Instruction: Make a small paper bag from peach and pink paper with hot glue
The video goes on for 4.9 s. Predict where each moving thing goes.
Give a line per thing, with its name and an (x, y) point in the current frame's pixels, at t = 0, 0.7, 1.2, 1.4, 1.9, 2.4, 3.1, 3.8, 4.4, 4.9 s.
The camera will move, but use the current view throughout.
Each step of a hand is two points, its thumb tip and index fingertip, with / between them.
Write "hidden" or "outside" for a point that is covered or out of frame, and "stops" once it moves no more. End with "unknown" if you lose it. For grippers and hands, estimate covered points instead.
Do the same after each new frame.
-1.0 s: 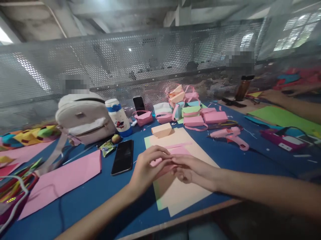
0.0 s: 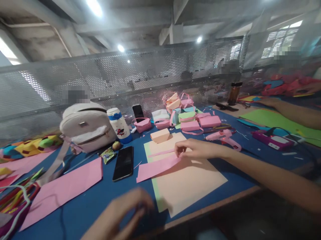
pink paper sheet: (158, 167) (175, 181) (158, 165) (157, 162) (160, 152) (160, 148) (156, 151) (153, 152) (155, 155) (147, 153)
left hand: (142, 209)/(152, 210) (167, 145)/(163, 148) (157, 160)/(152, 161) (150, 157)/(149, 159) (149, 153)/(148, 155) (143, 147)/(143, 146) (146, 154)/(152, 152) (144, 150)/(147, 142) (152, 155)/(154, 156) (136, 143)/(138, 145)
right hand: (182, 155)/(180, 159) (163, 144)/(164, 143) (164, 140)/(167, 141) (167, 145)/(170, 145) (168, 137)/(170, 135) (170, 133)/(168, 133) (163, 143)/(157, 139) (158, 150)/(157, 150) (154, 154)/(155, 156) (148, 147)/(150, 149)

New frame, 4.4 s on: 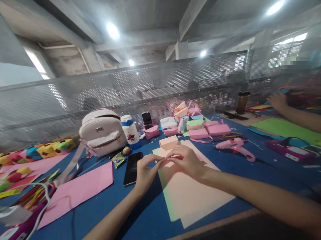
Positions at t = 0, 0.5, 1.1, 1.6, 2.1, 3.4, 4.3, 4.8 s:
pink paper sheet: (167, 159) (159, 158) (159, 156) (164, 156) (165, 165) (167, 165) (154, 190) (161, 179)
left hand: (164, 159)/(165, 160) (149, 146)/(151, 149) (146, 146)/(147, 149) (149, 147)/(150, 149) (162, 158)/(163, 159) (162, 159)/(163, 161) (166, 160)/(158, 171) (166, 157)/(160, 169)
right hand: (166, 158)/(167, 160) (160, 151)/(161, 154) (164, 151)/(162, 154) (170, 148)/(166, 149) (167, 153)/(166, 155) (172, 147)/(173, 149) (169, 149)/(171, 152) (167, 148)/(170, 151)

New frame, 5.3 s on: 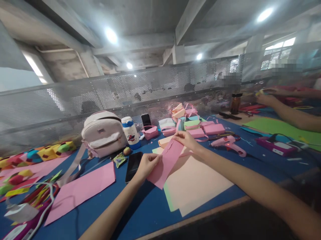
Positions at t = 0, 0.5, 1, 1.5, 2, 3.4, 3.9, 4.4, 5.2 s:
pink paper sheet: (166, 163) (170, 150) (169, 149) (164, 159) (168, 145) (164, 153) (165, 145) (172, 162) (173, 173)
left hand: (164, 154)/(157, 166) (158, 150)/(156, 161) (153, 150)/(155, 151) (160, 154)/(162, 156) (139, 140)/(140, 139) (152, 148)/(151, 148) (165, 143)/(164, 147) unknown
right hand: (172, 136)/(172, 138) (179, 128)/(178, 127) (178, 130)/(177, 127) (165, 152)/(163, 155) (172, 139)/(173, 141) (170, 149)/(166, 147) (180, 165)/(170, 158) (170, 182)/(172, 178) (181, 143)/(183, 145)

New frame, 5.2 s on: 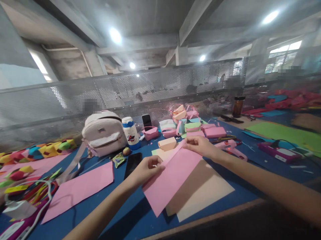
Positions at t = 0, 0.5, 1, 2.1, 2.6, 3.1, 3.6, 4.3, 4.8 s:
pink paper sheet: (172, 177) (182, 183) (176, 195) (166, 182) (166, 182) (168, 181) (168, 181) (167, 178) (166, 178)
left hand: (169, 168)/(163, 169) (173, 196)/(166, 184) (167, 169)/(166, 158) (167, 164)/(164, 171) (168, 165)/(165, 169) (167, 165)/(165, 169) (165, 166)/(162, 170) (165, 162)/(163, 167) (165, 163)/(163, 167)
right hand: (181, 146)/(183, 148) (184, 145)/(185, 146) (188, 174)/(180, 177) (167, 167)/(169, 170) (166, 166)/(170, 167) (167, 165)/(172, 165) stops

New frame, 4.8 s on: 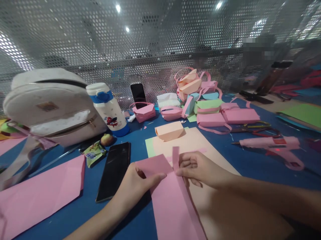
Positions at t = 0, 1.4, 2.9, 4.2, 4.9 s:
pink paper sheet: (171, 205) (165, 194) (162, 175) (160, 170) (159, 164)
pink paper strip: (185, 188) (178, 172) (177, 166) (175, 156) (174, 155)
left hand: (167, 173)/(162, 176) (167, 174)/(165, 173) (169, 178)/(167, 174) (168, 177)/(162, 185) (169, 179)/(161, 186)
right hand: (172, 175)/(179, 173) (173, 180)/(182, 179) (174, 178)/(179, 177) (174, 180)/(178, 177) (173, 183)/(179, 180)

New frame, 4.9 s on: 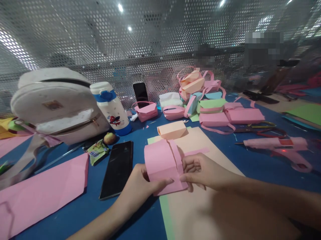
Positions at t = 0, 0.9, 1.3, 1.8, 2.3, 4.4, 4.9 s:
pink paper sheet: (161, 163) (159, 161) (162, 161) (132, 103) (145, 138) stops
pink paper strip: (177, 155) (182, 156) (177, 152) (185, 182) (197, 186) (192, 197) (197, 196)
pink paper strip: (190, 153) (190, 153) (190, 153) (190, 153) (190, 153) (177, 173) (173, 171)
left hand: (172, 178)/(163, 185) (172, 179)/(164, 186) (174, 177)/(165, 178) (127, 102)/(136, 91) (144, 131)/(144, 120) (148, 212)/(170, 202) outside
right hand: (176, 182)/(182, 180) (179, 181)/(180, 181) (176, 175)/(181, 175) (194, 210)/(212, 221) (226, 188)/(221, 190) unknown

